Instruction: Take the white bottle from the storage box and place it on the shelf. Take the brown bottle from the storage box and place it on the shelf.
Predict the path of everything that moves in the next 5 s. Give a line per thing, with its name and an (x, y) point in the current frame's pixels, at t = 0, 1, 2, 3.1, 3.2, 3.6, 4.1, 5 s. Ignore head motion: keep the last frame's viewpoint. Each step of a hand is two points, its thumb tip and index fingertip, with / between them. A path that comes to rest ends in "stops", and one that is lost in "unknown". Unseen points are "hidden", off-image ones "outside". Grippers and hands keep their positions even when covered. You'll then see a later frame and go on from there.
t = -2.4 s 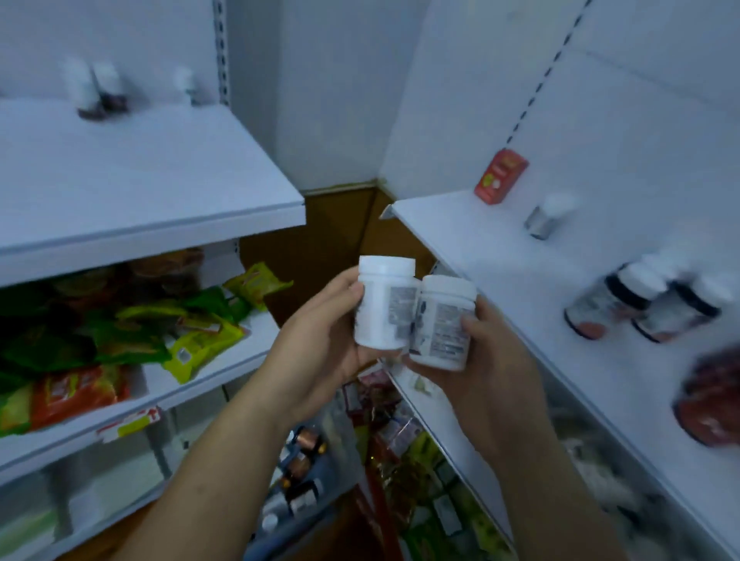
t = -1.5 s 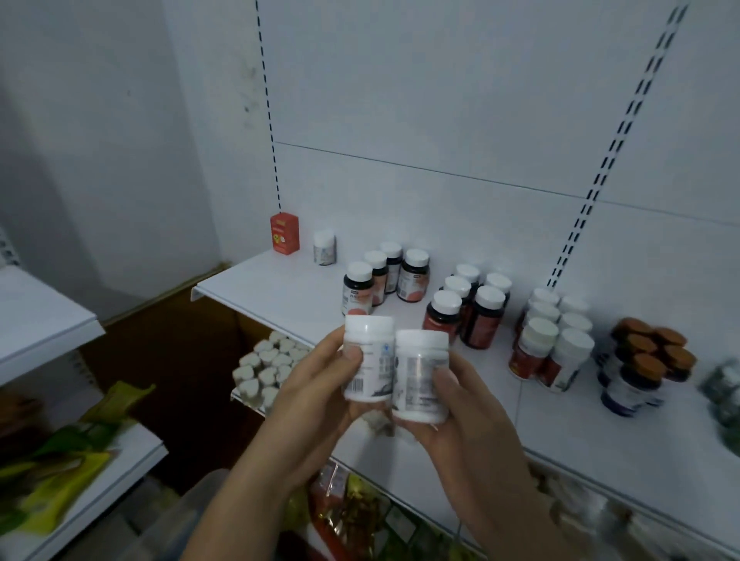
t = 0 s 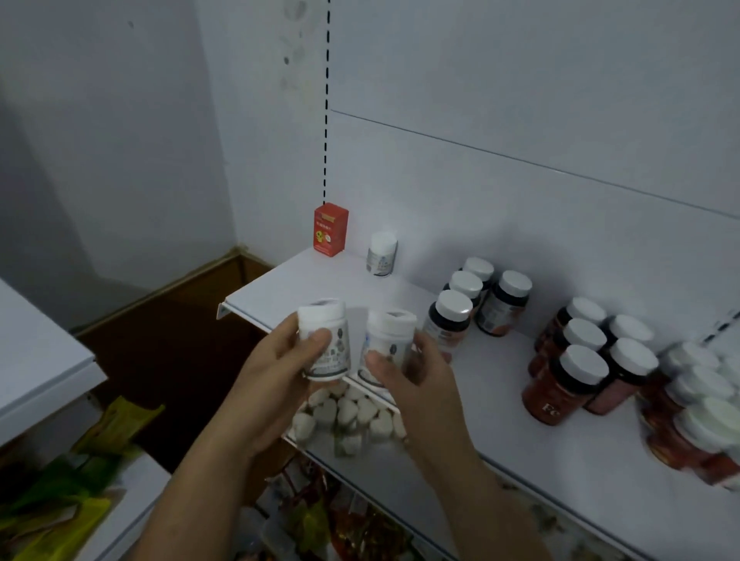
white bottle with grey label: (324, 340) (353, 276) stops
white bottle with grey label: (387, 346) (370, 260) (371, 266) stops
brown bottle with orange cap: hidden hidden hidden outside outside outside outside (342, 536)
left hand: (332, 333)/(339, 311) (358, 294)/(353, 263) (307, 348)/(285, 302) outside outside outside outside outside
right hand: (367, 354)/(387, 330) (366, 283)/(371, 266) (320, 348)/(338, 299) outside outside outside outside (335, 555)/(340, 501)

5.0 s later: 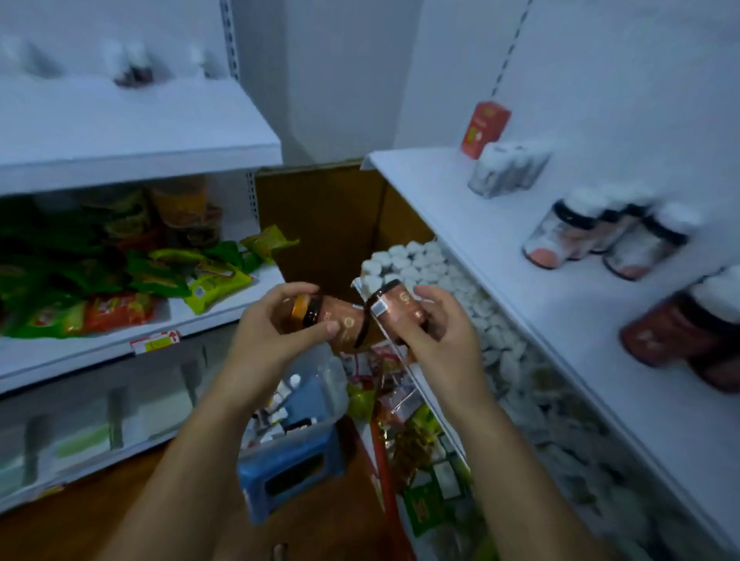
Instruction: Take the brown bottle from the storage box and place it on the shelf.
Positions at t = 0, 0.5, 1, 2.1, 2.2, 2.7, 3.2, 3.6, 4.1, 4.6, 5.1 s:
brown bottle with orange cap: (331, 320) outside outside hidden hidden hidden hidden hidden hidden hidden hidden
brown bottle with orange cap: (400, 310) outside hidden hidden hidden hidden hidden hidden hidden hidden hidden
left hand: (335, 330)/(322, 293) outside/(737, 316) outside unknown
right hand: (391, 312)/(409, 289) outside unknown

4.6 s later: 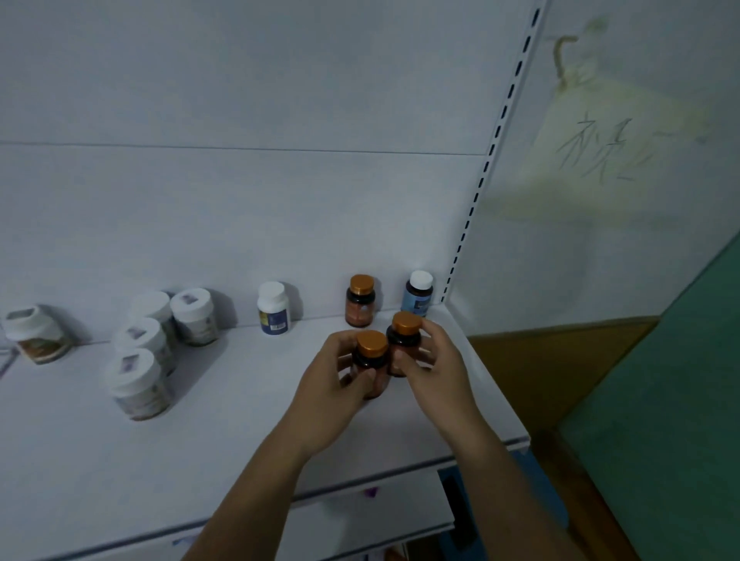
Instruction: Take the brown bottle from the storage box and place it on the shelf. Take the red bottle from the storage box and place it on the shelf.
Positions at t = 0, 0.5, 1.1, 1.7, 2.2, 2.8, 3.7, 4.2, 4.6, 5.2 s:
brown bottle with orange cap: (370, 362) (376, 349) (381, 340) (386, 345) (386, 345) hidden hidden hidden hidden hidden
brown bottle with orange cap: (404, 342) (373, 314) (375, 308) (377, 310) (377, 310) hidden hidden hidden hidden hidden
left hand: (367, 372)/(369, 337) (374, 363)/(383, 320) (378, 354)/(379, 318) (365, 336)/(340, 294) (267, 462)/(177, 403) unknown
right hand: (396, 350)/(406, 317) (379, 328)/(377, 294) (386, 324)/(376, 300) (407, 324)/(401, 291) (296, 451)/(267, 350) unknown

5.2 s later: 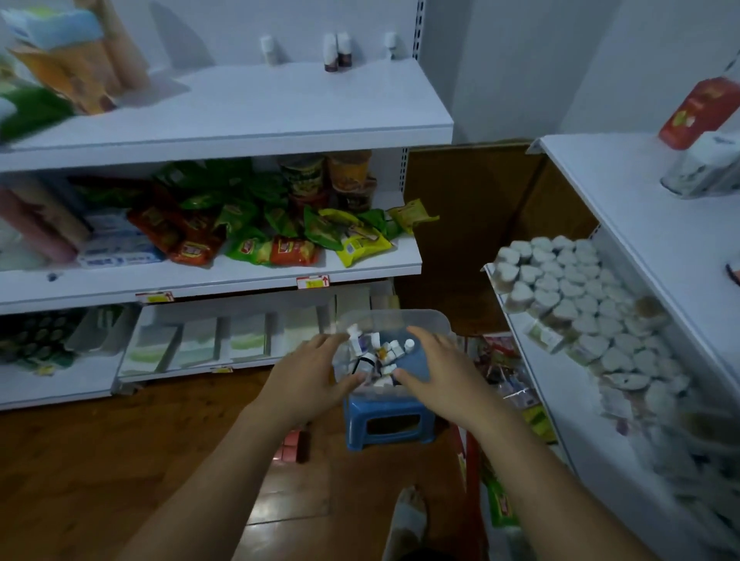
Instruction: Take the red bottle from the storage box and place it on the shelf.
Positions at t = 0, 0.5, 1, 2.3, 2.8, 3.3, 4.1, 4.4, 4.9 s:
dark bottle with coral-red label and white cap: (364, 367) (364, 367) (373, 369) (513, 150) (627, 129) (668, 131) (695, 118) (685, 127) (672, 125)
white bottle with grey label: hidden (372, 329) (370, 340) (609, 168) outside outside (729, 174) outside outside
left hand: (366, 373)/(349, 330) (376, 371)/(365, 375) (374, 375)/(369, 370) (509, 142)/(539, 134) (629, 111)/(667, 110) (666, 107)/(710, 110) (702, 99)/(722, 100) (690, 109)/(714, 110) (674, 105)/(699, 106)
right hand: (394, 369)/(407, 323) (391, 335)/(397, 340) (368, 339)/(372, 345) (633, 170)/(578, 138) outside outside (702, 164)/(739, 164) (736, 177)/outside (696, 196)/(738, 193)

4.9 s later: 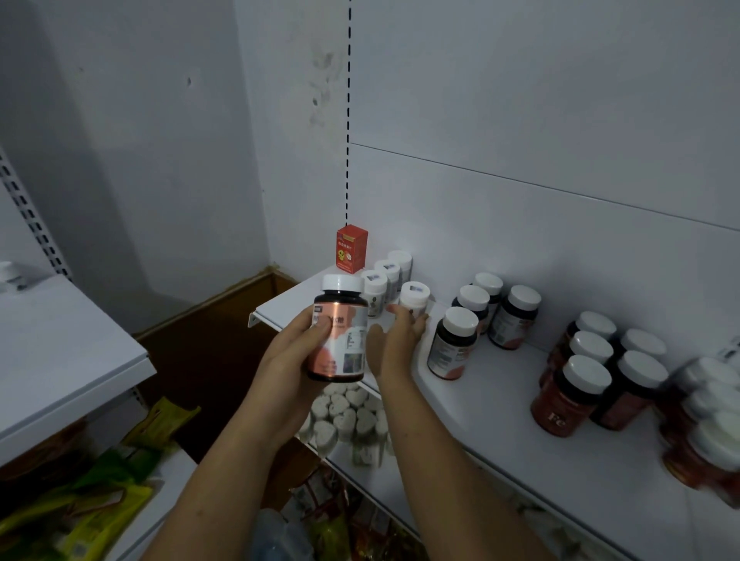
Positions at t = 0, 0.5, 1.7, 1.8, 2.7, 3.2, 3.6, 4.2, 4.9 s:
dark bottle with coral-red label and white cap: (338, 329) (328, 321) (430, 337) (431, 336) (435, 352) (527, 470) (625, 554) (596, 509) (514, 383)
white bottle with grey label: (413, 301) (420, 283) (418, 277) stops
left hand: (329, 322)/(345, 304) (321, 314)/(337, 301) (427, 333)/(436, 325) (426, 331)/(435, 324) (436, 345)/(439, 330) (520, 472)/(531, 420) (590, 538)/(605, 482) (574, 506)/(573, 448) (523, 403)/(503, 354)
right hand: (384, 322)/(403, 306) (386, 296)/(402, 285) (446, 375)/(441, 357) (446, 374)/(440, 355) (481, 363)/(467, 357) (520, 503)/(536, 460) outside/(637, 544) (594, 559)/(614, 500) (579, 509)/(571, 483)

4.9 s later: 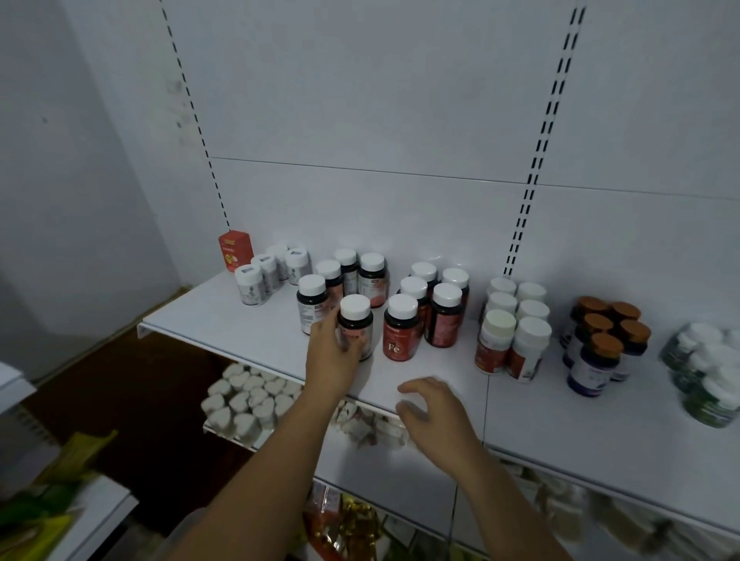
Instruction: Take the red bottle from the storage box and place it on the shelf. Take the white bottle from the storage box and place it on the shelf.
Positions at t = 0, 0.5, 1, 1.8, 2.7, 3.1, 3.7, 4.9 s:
dark bottle with coral-red label and white cap: (356, 326) (361, 299) (358, 294) (356, 291) (358, 285) (358, 291) hidden hidden
left hand: (362, 339)/(344, 305) (368, 316)/(361, 297) (371, 311)/(372, 302) (365, 306)/(375, 307) (376, 267)/(389, 277) (272, 390)/(256, 351) outside outside
right hand: (399, 404)/(396, 388) (392, 406)/(392, 394) (392, 404)/(391, 396) (396, 403)/(393, 393) (402, 399)/(397, 392) (333, 415)/(328, 386) outside/(171, 560) outside

